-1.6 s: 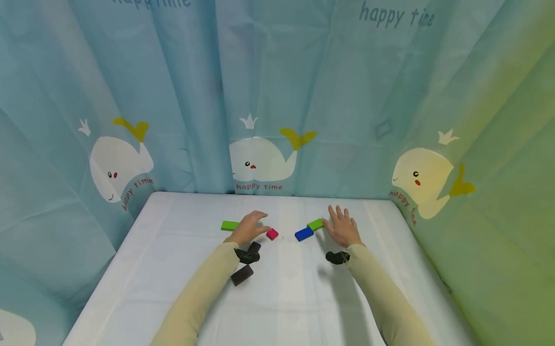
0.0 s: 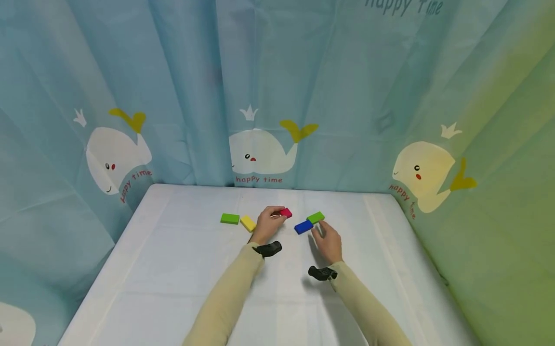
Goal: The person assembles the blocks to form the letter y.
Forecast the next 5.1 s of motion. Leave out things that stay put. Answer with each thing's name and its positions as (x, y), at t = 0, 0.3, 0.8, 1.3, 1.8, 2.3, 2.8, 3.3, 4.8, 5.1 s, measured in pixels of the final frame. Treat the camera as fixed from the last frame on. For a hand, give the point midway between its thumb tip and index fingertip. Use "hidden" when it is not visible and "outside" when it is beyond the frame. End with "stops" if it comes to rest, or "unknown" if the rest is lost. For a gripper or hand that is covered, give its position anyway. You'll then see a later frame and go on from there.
small red block: (285, 212) (288, 214) (288, 219) (290, 222) (294, 227) stops
blue block: (304, 227) (304, 227) (303, 226) (308, 221) (312, 220) (311, 219) (309, 219) (303, 222) stops
left hand: (296, 212) (299, 213) (299, 218) (301, 221) (304, 226) stops
right hand: (327, 225) (323, 226) (314, 226) (318, 221) (322, 218) (320, 218) (319, 218) (314, 220) stops

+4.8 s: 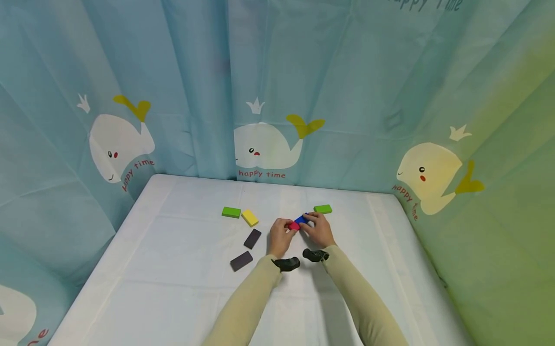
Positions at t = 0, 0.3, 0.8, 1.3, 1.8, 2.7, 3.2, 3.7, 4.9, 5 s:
right hand: (313, 220) (313, 219) (313, 219) (314, 218) (316, 215) (334, 202) (330, 208) (330, 211) (324, 211) (324, 211)

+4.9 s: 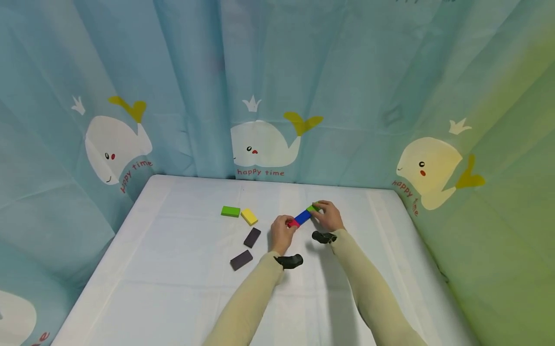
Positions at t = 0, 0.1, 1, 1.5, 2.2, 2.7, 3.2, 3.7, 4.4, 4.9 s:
left hand: (306, 223) (306, 223) (306, 223) (307, 222) (306, 222) (306, 222) (305, 221) (271, 208) (262, 216) (261, 214)
right hand: (323, 208) (323, 208) (323, 209) (324, 209) (323, 209) (323, 208) (324, 208) (316, 215) (309, 219) (309, 220)

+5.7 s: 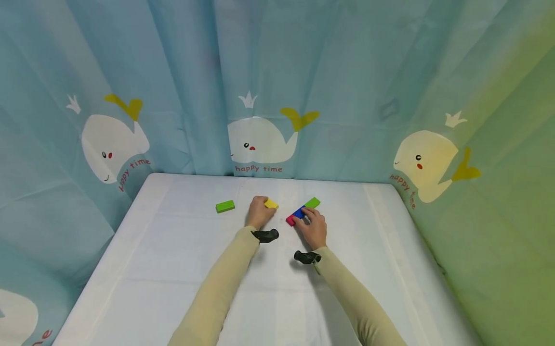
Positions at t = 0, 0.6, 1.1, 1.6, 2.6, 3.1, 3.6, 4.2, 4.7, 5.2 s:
yellow block: (271, 205) (279, 209) stops
left hand: (282, 204) (290, 206) (291, 207) (294, 209) (294, 209) (293, 209) (292, 206) (258, 190) (239, 196) (238, 201)

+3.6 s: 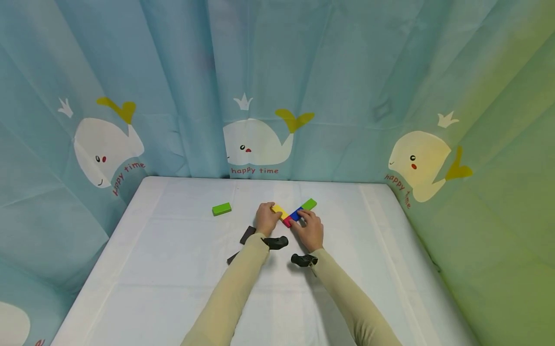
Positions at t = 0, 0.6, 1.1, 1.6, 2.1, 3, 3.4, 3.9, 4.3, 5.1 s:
green block: (222, 209) (222, 209) (224, 207) (225, 206) (233, 204) (241, 198) (249, 195) (255, 194) (256, 200) (260, 201)
left hand: (289, 208) (254, 191) (235, 198) (235, 203) (245, 202) (253, 197) (261, 194) (267, 192) (267, 202) (269, 200)

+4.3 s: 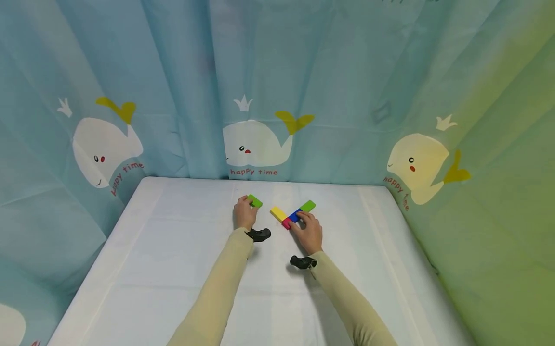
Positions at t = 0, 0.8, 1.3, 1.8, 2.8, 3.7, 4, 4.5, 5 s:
green block: (255, 201) (259, 202) (266, 202) stops
left hand: (265, 203) (268, 202) (275, 203) (278, 203) (274, 197) (259, 226) (257, 234) (258, 237) (260, 239)

